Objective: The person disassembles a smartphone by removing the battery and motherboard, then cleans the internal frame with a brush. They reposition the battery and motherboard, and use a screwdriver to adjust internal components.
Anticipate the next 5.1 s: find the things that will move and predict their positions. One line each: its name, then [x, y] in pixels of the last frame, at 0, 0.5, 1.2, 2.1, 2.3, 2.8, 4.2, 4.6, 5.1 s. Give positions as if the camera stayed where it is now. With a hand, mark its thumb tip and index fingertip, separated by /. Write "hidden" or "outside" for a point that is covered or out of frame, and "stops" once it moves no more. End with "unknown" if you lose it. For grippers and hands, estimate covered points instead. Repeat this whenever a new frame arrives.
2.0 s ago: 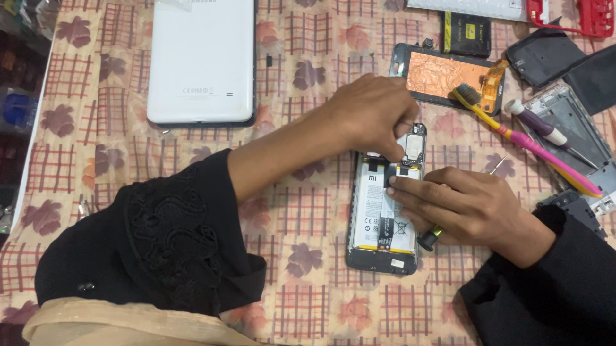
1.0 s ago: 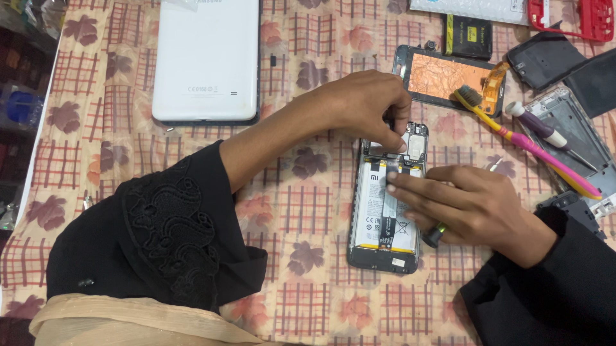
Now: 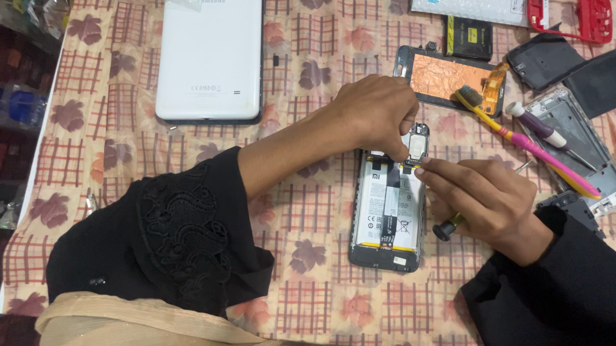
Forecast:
green and black screwdriver: [467, 210] [465, 210] [500, 181] [484, 184] [485, 184] [482, 181] [460, 224] [474, 177] [449, 159]
phone motherboard: [408, 143] [405, 139] [396, 139] [405, 146] hidden hidden [409, 142] stops
left hand: [393, 161]/[390, 137] [395, 157]/[389, 132] [372, 165]/[405, 149] [395, 152]/[400, 145] [401, 158]/[413, 150] [405, 152]/[419, 149] [395, 158]/[415, 140] [393, 154]/[394, 124] [392, 158]/[395, 119]
right hand: [434, 181]/[421, 171] [428, 182]/[421, 165] [489, 166]/[492, 152] [474, 153]/[476, 147] [475, 150]/[474, 144] [472, 149]/[472, 142] [435, 234]/[438, 192] [437, 192]/[451, 155] [424, 186]/[438, 140]

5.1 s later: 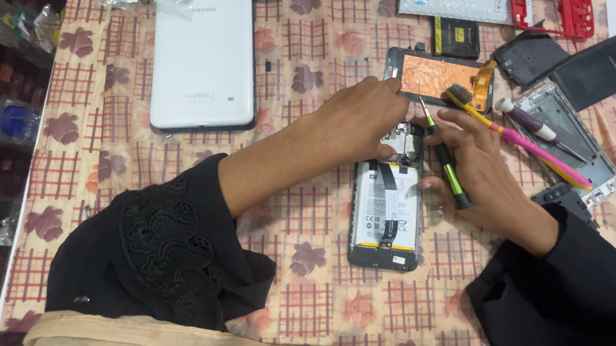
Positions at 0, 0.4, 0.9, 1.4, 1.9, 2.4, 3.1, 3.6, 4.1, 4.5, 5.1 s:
green and black screwdriver: [444, 158] [468, 152] [490, 150] [470, 173] [559, 147] [510, 145] [487, 210] [544, 197] [501, 220] [486, 248] [467, 258]
white Mi phone battery: [387, 208] [387, 208] [387, 208] [387, 208] [385, 199] [269, 154] [279, 153] stops
phone motherboard: [400, 143] [410, 151] [322, 109] stops
opened smartphone frame: [387, 197] [388, 204] [390, 196] [396, 206] [391, 198] [391, 198] [391, 198] [390, 187] [391, 170] [392, 169] [398, 173]
left hand: [387, 158]/[389, 118] [391, 161]/[389, 127] [314, 106]/[308, 76] [399, 131]/[386, 109] [401, 177]/[403, 155] [284, 128]/[295, 108] [374, 245]/[417, 191] [359, 272]/[402, 223] [371, 261]/[395, 215] [370, 259]/[395, 213] [373, 262]/[400, 211]
right hand: [419, 185]/[432, 139] [435, 176]/[464, 141] [462, 145]/[459, 140] [433, 179]/[443, 169] [505, 132]/[541, 133] [497, 142]/[481, 139] [455, 275]/[470, 172] [537, 218]/[486, 190] [454, 235]/[548, 176] [480, 267]/[465, 231] [455, 288]/[448, 260]

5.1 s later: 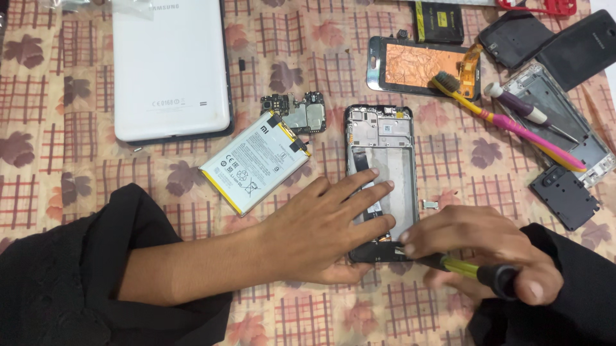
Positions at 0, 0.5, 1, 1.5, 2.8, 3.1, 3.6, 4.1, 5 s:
green and black screwdriver: [456, 266] [445, 275] [460, 272] [459, 269] [467, 270] [466, 272] [488, 282] [474, 285] [453, 285]
opened smartphone frame: [381, 184] [383, 184] [384, 183] [386, 183] [386, 182] [387, 182] [384, 182] [372, 184] [366, 182]
left hand: [362, 270]/[385, 217] [361, 270]/[385, 217] [364, 270]/[396, 236] [364, 271]/[395, 237] [363, 270]/[396, 236] [364, 271]/[396, 236] [375, 274]/[389, 242] [373, 234]/[355, 231] [358, 214]/[333, 222]
right hand: [446, 297]/[438, 270] [507, 285]/[441, 261] [479, 283]/[454, 262] [433, 281]/[507, 272] [445, 280]/[458, 258] [449, 280]/[462, 267] [455, 282]/[475, 267] [456, 288]/[467, 270] [433, 300]/[443, 286]

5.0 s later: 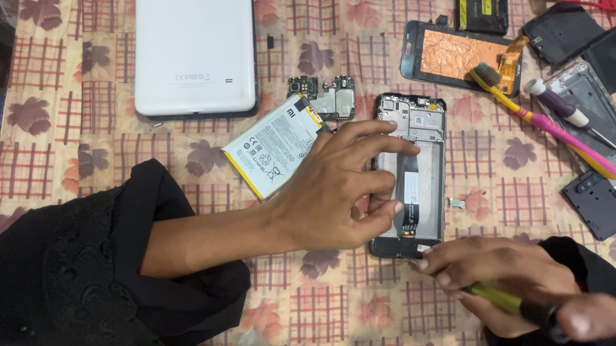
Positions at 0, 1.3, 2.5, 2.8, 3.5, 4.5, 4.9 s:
green and black screwdriver: [483, 291] [483, 288] [480, 287] [480, 293] [482, 299] [517, 295] [514, 284]
left hand: [385, 208]/[357, 213] [392, 211]/[367, 211] [393, 212]/[374, 210] [394, 213]/[373, 211] [394, 213]/[373, 211] [401, 264]/[390, 237] [379, 219]/[366, 218]
right hand: [457, 304]/[474, 292] [466, 293]/[548, 305] [463, 292]/[483, 275] [458, 304]/[476, 271] [449, 313]/[471, 282] [501, 300]/[499, 276] [492, 293]/[484, 264]

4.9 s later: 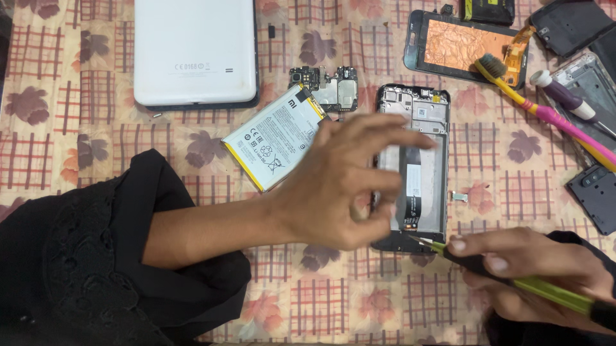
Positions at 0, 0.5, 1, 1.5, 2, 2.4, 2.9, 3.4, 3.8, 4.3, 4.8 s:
green and black screwdriver: [515, 279] [495, 268] [499, 271] [490, 275] [489, 269] [498, 259] [501, 246] [495, 260] [496, 254] [503, 258] [487, 257]
left hand: [379, 213]/[366, 212] [358, 209]/[348, 206] [378, 201]/[354, 204] [383, 202]/[361, 201] [390, 198]/[368, 195] [392, 199]/[370, 196] [393, 201]/[376, 193] [403, 214]/[379, 195] [387, 263]/[382, 220] [391, 258]/[381, 221] [394, 251]/[381, 227]
right hand: [492, 288]/[485, 258] [463, 281]/[476, 253] [465, 274]/[478, 252] [462, 280]/[485, 250] [469, 277]/[500, 267] [476, 270]/[579, 254] [470, 248]/[565, 248] [461, 265]/[571, 288] [496, 257]/[500, 240] [497, 272]/[503, 253] [481, 263]/[482, 237]

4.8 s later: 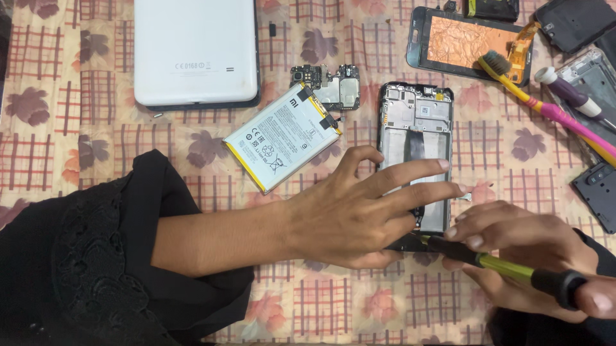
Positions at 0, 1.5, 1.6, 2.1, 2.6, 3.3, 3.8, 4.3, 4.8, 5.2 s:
green and black screwdriver: [493, 263] [499, 269] [495, 271] [493, 262] [527, 270] [455, 228] [454, 229] [457, 230] [473, 222] [472, 228]
black phone speaker cover: [412, 242] [412, 242] [412, 242] [412, 242] [412, 242] [415, 242] [418, 243] [409, 236] [414, 214] [415, 215]
left hand: [398, 256]/[385, 232] [402, 252]/[394, 235] [406, 243]/[390, 235] [391, 267]/[383, 222] [400, 265]/[385, 224] [397, 268]/[388, 223] [400, 270]/[401, 224] [394, 240]/[391, 226] [398, 217]/[410, 209] [397, 215]/[411, 209]
right hand: [487, 270]/[488, 243] [457, 270]/[478, 257] [461, 270]/[477, 252] [518, 274]/[460, 248] [492, 277]/[486, 264] [430, 264]/[433, 202] [439, 266]/[432, 217] [443, 252]/[440, 227] [438, 236]/[445, 209] [433, 239]/[445, 214]

